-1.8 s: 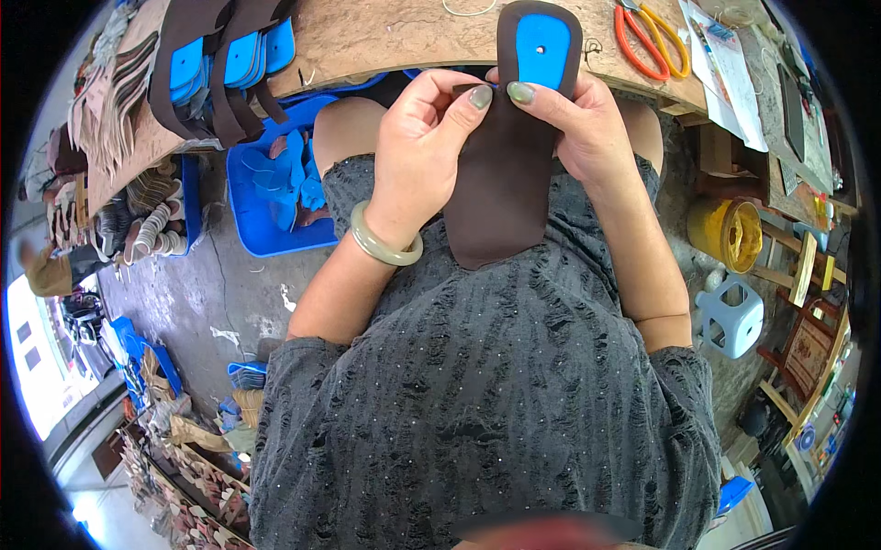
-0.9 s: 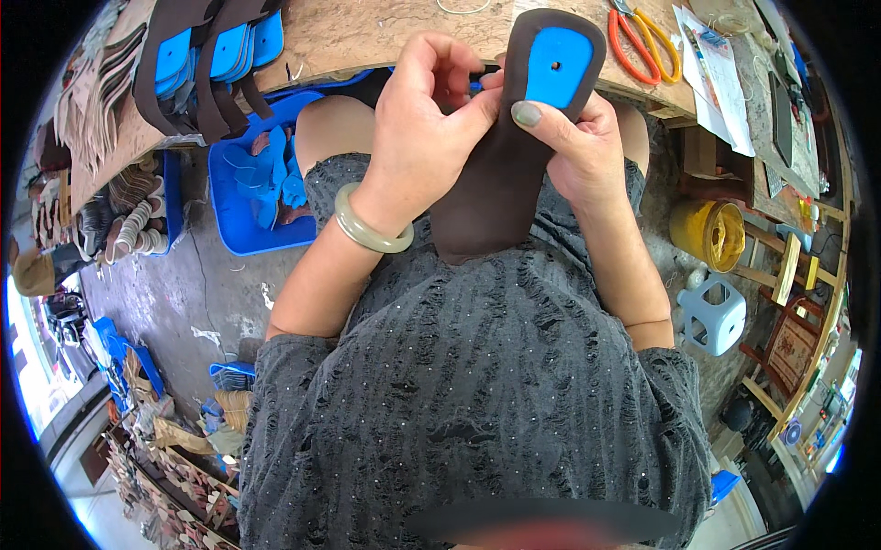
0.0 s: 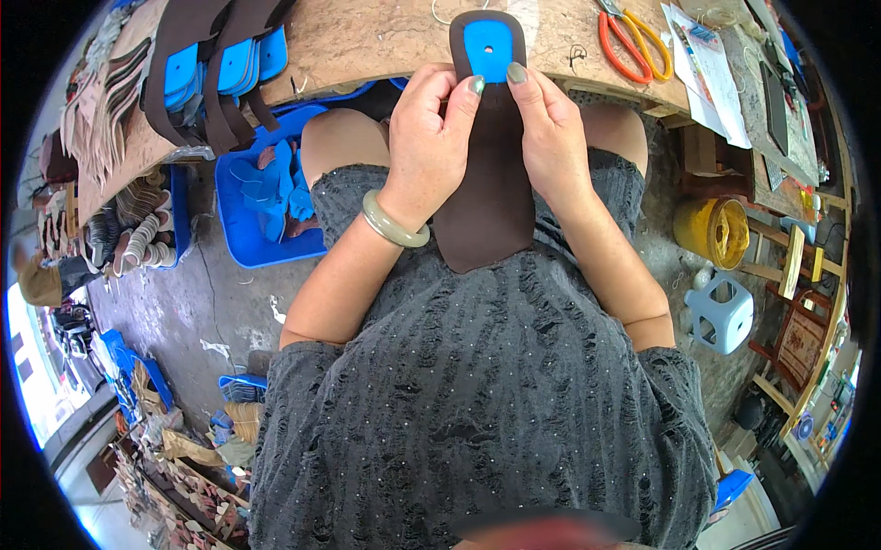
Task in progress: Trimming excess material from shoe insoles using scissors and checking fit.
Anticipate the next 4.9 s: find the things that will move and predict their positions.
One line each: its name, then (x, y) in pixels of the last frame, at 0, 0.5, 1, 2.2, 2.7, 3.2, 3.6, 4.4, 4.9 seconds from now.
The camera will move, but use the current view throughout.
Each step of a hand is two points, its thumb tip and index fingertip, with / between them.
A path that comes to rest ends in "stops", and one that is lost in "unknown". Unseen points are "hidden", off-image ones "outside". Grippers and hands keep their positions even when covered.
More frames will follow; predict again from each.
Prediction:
brown insole with blue heel patch: (490, 144) (461, 109) (395, 2) (413, 109) (468, 120) (497, 136) (527, 116) (496, 35) (493, 67)
left hand: (480, 85)/(471, 94) outside/(494, 8) (440, 48)/(437, 4) (363, 52)/(404, 27) (361, 49)/(501, 60) (446, 47)/(525, 84) (496, 142)/(498, 120) (459, 109)/(454, 87) (409, 89)/(417, 56)
right hand: (511, 73)/(493, 69) (486, 50)/(469, 42) (442, 65)/(427, 10) (455, 172)/(458, 115) outside/(461, 17) (488, 73)/(445, 37) (564, 36)/(516, 12) (490, 79)/(478, 50) (740, 72)/(619, 17)

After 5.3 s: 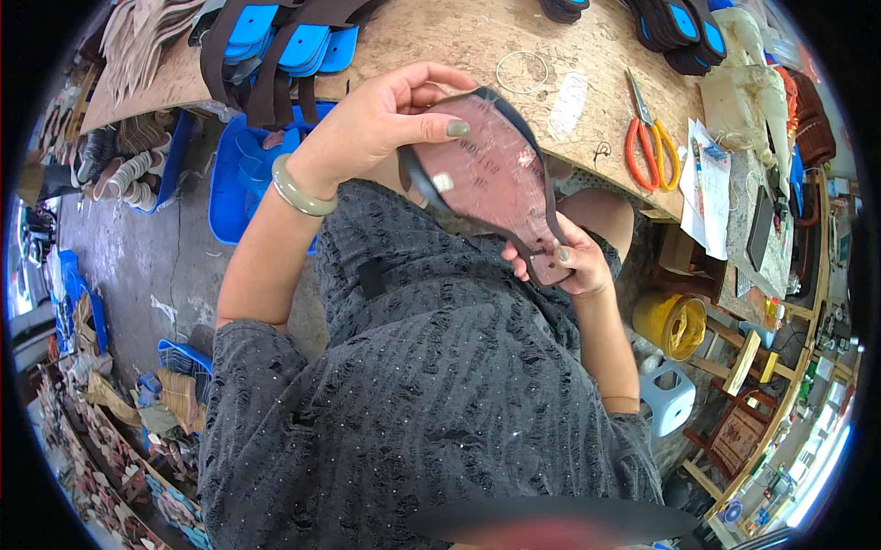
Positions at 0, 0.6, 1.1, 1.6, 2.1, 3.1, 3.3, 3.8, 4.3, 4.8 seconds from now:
brown insole with blue heel patch: (498, 179) (497, 199) (506, 134) outside outside hidden hidden hidden hidden hidden
brown insole with blue heel patch: (319, 14) (319, 14) (319, 14) (319, 14) outside (490, 96) (508, 101) (486, 94) (467, 93) (495, 126)
left hand: (462, 125)/(475, 89) (477, 109)/(460, 122) (451, 90)/(456, 87) (348, 38)/(331, 0) (335, 38)/(329, 1) (475, 74)/(451, 92) (468, 78)/(477, 64) (496, 143)/(505, 124) (488, 122)/(498, 101) (478, 150)/(499, 131)
right hand: (566, 256)/(513, 213) (579, 238)/(509, 234) (588, 208)/(519, 192) outside (470, 9)/outside (534, 98)/(572, 69) (506, 123)/(508, 96) (535, 135)/(522, 107) (499, 155)/(517, 107) (557, 91)/(491, 99)

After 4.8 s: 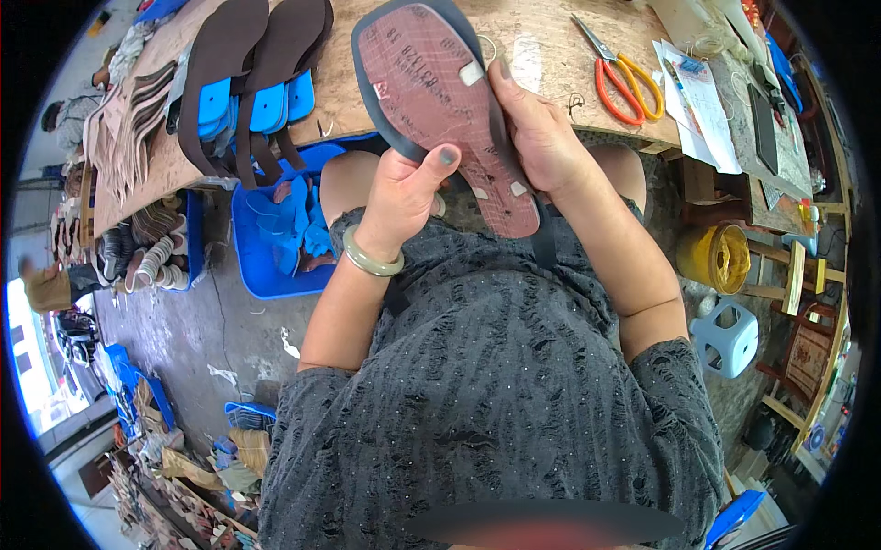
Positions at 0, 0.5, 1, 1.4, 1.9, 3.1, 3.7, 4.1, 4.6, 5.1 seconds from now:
brown insole with blue heel patch: (452, 117) (493, 104) (506, 104) (515, 87) (526, 110) (385, 109) (348, 129) (338, 147) (305, 146) (329, 119)
left hand: (444, 145)/(461, 120) (479, 129)/(488, 112) (477, 115)/(483, 106) (480, 117)/(473, 100) (427, 114)/(436, 124) (418, 102)/(438, 88) (291, 181)/(398, 100) (253, 205)/(359, 108) (247, 213)/(357, 96) (348, 191)/(434, 159)
right hand: (494, 63)/(442, 93) (505, 84)/(477, 67) (511, 99)/(481, 61) (496, 93)/(474, 70) (543, 72)/(495, 51) (530, 139)/(501, 109) (494, 142)/(473, 137) (478, 178)/(464, 168) (472, 172)/(459, 163) (511, 167)/(497, 151)

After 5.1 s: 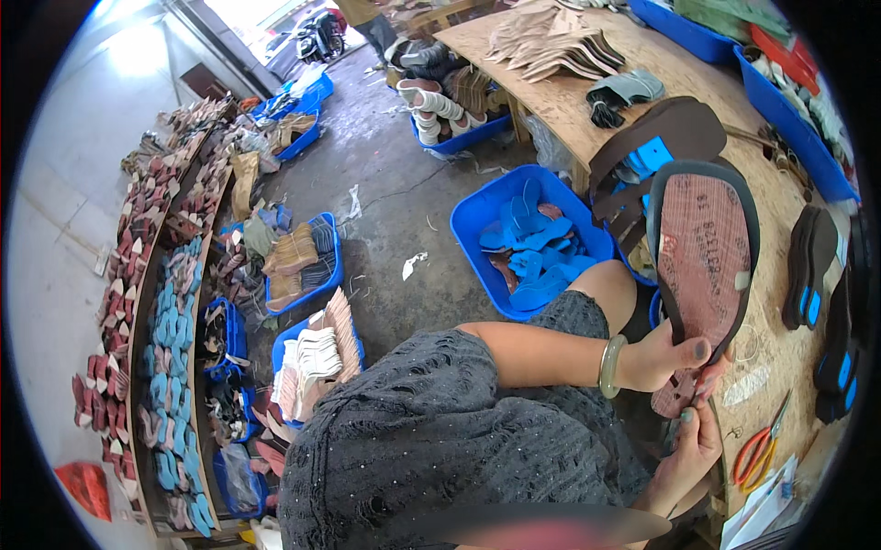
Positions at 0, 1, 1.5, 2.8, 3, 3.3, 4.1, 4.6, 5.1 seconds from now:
brown insole with blue heel patch: (699, 282) (639, 325) (661, 366) (685, 369) (686, 370) (690, 371) (688, 374) stops
left hand: (704, 347)/(708, 373) (685, 379)/(701, 370) (704, 400)/(704, 390) (730, 371)/(727, 374) (732, 369)/(728, 376) (734, 353)/(731, 363) (725, 336)/(728, 361) (715, 361)/(719, 355) (714, 353)/(720, 349)
right hand: (691, 413)/(695, 397) (718, 355)/(710, 347) (751, 390)/(758, 377) (755, 376)/(765, 373) (754, 372)/(763, 371) (747, 375)/(756, 363) (713, 381)/(714, 366) (705, 383)/(705, 366) (769, 444)/(786, 442)

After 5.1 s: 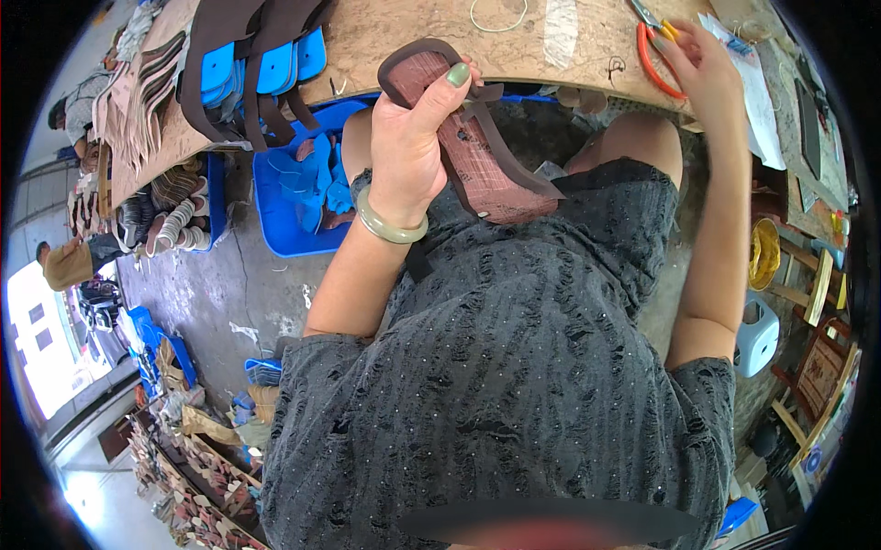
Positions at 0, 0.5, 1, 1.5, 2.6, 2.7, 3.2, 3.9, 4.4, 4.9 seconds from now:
brown insole with blue heel patch: (465, 135) (429, 120) (430, 142) (475, 182) (430, 142) (436, 143) (443, 163) (448, 158) (442, 144) (443, 153)
scissors with orange and yellow handles: (661, 48) (678, 46) (574, 226) (564, 239) (668, 41) stops
left hand: (458, 76)/(462, 61) (418, 78)/(419, 64) (472, 128)/(426, 119) (510, 171)/(471, 174) (426, 98)/(430, 82) (429, 103)/(434, 87) (413, 127)/(433, 107) (417, 108)/(436, 101) (413, 96)/(450, 86) (390, 92)/(413, 99)
right hand: (664, 40)/(679, 20) (687, 66)/(687, 41) (590, 328)/(542, 190) (545, 325)/(531, 201) (469, 134)/(480, 110) (477, 125)/(486, 115) (479, 125)/(477, 134) (463, 148)/(457, 127) (475, 148)/(471, 114) (504, 171)/(501, 126)

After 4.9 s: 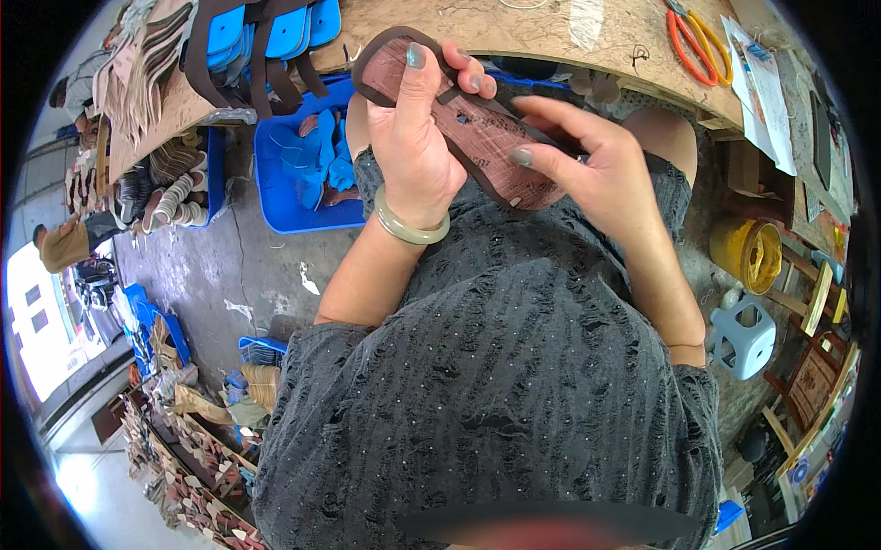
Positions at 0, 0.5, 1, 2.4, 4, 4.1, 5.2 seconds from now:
brown insole with blue heel patch: (465, 121) (453, 115) (494, 115) (447, 57) outside outside (565, 94)
left hand: (416, 51)/(439, 61) (406, 43)/(428, 52) (490, 35)/(521, 54) (491, 70)/(517, 14) (461, 4)/outside (493, 12)/(504, 8) (527, 11)/(543, 11)
right hand: (527, 146)/(525, 100) (492, 184)/(496, 119) (506, 157)/(504, 151) (623, 43)/(592, 88) (540, 76)/(520, 67) (533, 82)/(515, 72) outside/(587, 10)

